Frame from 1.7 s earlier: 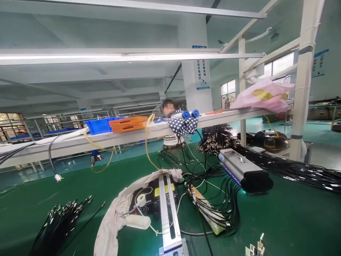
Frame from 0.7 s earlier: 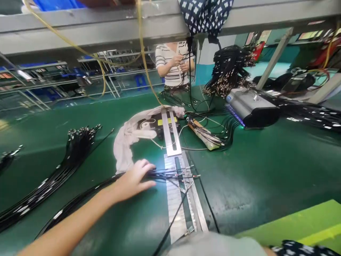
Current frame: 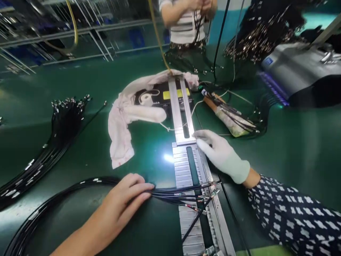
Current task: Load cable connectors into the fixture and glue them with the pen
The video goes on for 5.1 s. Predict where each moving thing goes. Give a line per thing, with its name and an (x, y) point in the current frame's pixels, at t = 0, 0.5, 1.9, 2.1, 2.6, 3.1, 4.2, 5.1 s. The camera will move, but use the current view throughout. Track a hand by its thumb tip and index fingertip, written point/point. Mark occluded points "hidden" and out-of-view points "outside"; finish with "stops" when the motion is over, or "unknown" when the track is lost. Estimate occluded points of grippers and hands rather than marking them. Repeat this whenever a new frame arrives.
black cable with connector: hidden (159, 181) (175, 164) (176, 164) (180, 162) (178, 164) stops
left hand: (148, 196)/(155, 192) (150, 184)/(155, 178) (165, 170)/(174, 166) (159, 168)/(174, 164) (162, 168)/(178, 163) (158, 171)/(175, 164) (159, 169)/(177, 168) (163, 185)/(168, 188)
right hand: (198, 143)/(193, 139) (208, 160)/(199, 155) (206, 158)/(199, 156) (206, 158)/(199, 156) (206, 158)/(199, 156) (206, 157)/(199, 156) (209, 161)/(203, 161) (211, 162)/(204, 162)

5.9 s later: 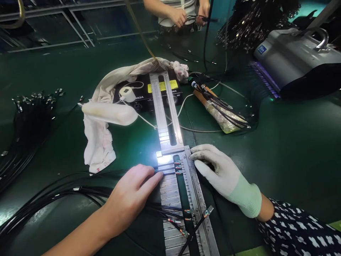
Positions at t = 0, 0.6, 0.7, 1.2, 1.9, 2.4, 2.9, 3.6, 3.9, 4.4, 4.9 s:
black cable with connector: hidden hidden hidden hidden (160, 192) (165, 186) (166, 180) (165, 181) (165, 181) (165, 181) hidden
black cable with connector: hidden hidden hidden hidden hidden hidden hidden (166, 208) (166, 189) (167, 185) (166, 186)
left hand: (150, 182)/(161, 175) (148, 185)/(165, 177) (149, 183)/(164, 176) (147, 189)/(164, 177) (148, 194)/(153, 192) (153, 192)/(161, 184) (144, 188)/(163, 181) (152, 212)/(164, 203) (148, 200)/(164, 194) (147, 194)/(165, 188) (146, 225)/(156, 219)
right hand: (198, 161)/(191, 161) (198, 161)/(192, 161) (198, 160)/(192, 162) (197, 158)/(192, 160) (210, 165)/(202, 165) (205, 165)/(198, 166) (204, 166)/(197, 167) (204, 166)/(198, 167) (204, 166)/(198, 168) (205, 166)/(198, 168) (205, 240)/(196, 244)

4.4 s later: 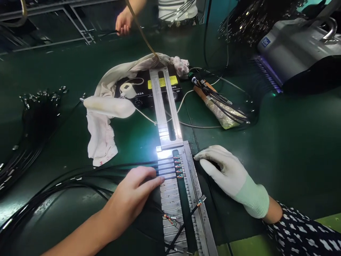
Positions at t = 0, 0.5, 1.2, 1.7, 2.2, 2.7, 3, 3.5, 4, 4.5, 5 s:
black cable with connector: hidden (156, 213) (168, 184) (170, 183) (170, 184) (166, 185) (166, 185) (166, 185) (166, 185) (166, 185) hidden
black cable with connector: hidden hidden hidden hidden hidden hidden (149, 226) (176, 205) (168, 200) (169, 189) (168, 189)
left hand: (147, 186)/(164, 181) (146, 214)/(155, 210) (153, 194)/(163, 186) (155, 193)/(166, 186) (168, 191)/(181, 183) (143, 240)/(150, 238) (140, 231)/(144, 235) (170, 210)/(176, 208) (152, 209)/(165, 201) (146, 201)/(165, 190) (144, 213)/(163, 198)
right hand: (202, 161)/(196, 162) (200, 227)/(192, 231) (206, 170)/(200, 173) stops

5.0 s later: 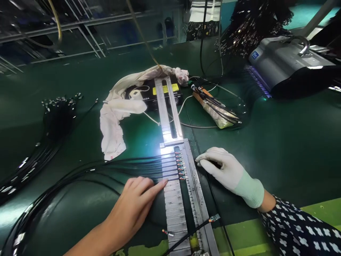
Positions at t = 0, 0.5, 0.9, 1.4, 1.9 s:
black cable with connector: (155, 225) (162, 194) (167, 188) (171, 185) (171, 185)
left hand: (149, 198)/(166, 185) (149, 203)/(162, 197) (158, 193)/(166, 187) (157, 199)/(167, 190) (157, 199)/(169, 190)

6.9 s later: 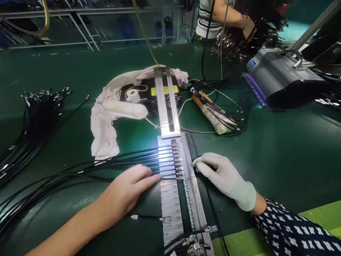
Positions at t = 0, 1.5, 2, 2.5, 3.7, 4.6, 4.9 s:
black cable with connector: (147, 217) hidden hidden (161, 178) (150, 186) (156, 187) (160, 180)

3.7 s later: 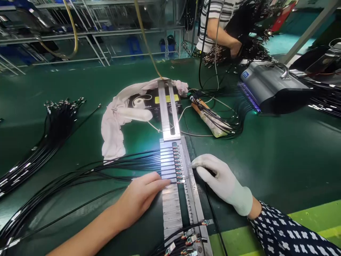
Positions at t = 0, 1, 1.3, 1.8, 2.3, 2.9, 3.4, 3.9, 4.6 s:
bundle of black cables with connectors: (67, 179) (67, 179) (67, 179) (67, 179) outside (35, 188) stops
black cable with connector: (152, 185) (157, 186) (161, 180) (110, 188) stops
black cable with connector: hidden hidden hidden hidden hidden (103, 230) (109, 206) (136, 197) (143, 183)
left hand: (159, 186)/(171, 184) (156, 191)/(169, 183) (171, 178)/(170, 158) (159, 219)/(159, 185) outside (95, 233)/(102, 234) (98, 218)/(106, 209) (155, 192)/(167, 186) (157, 191)/(173, 177)
right hand: (199, 166)/(193, 169) (192, 172)/(187, 165) (187, 168)/(181, 159) (188, 161)/(183, 156) (188, 162)/(185, 156) (188, 161)/(185, 156) (191, 164)/(187, 156) (198, 165)/(192, 158) (201, 177)/(187, 174)

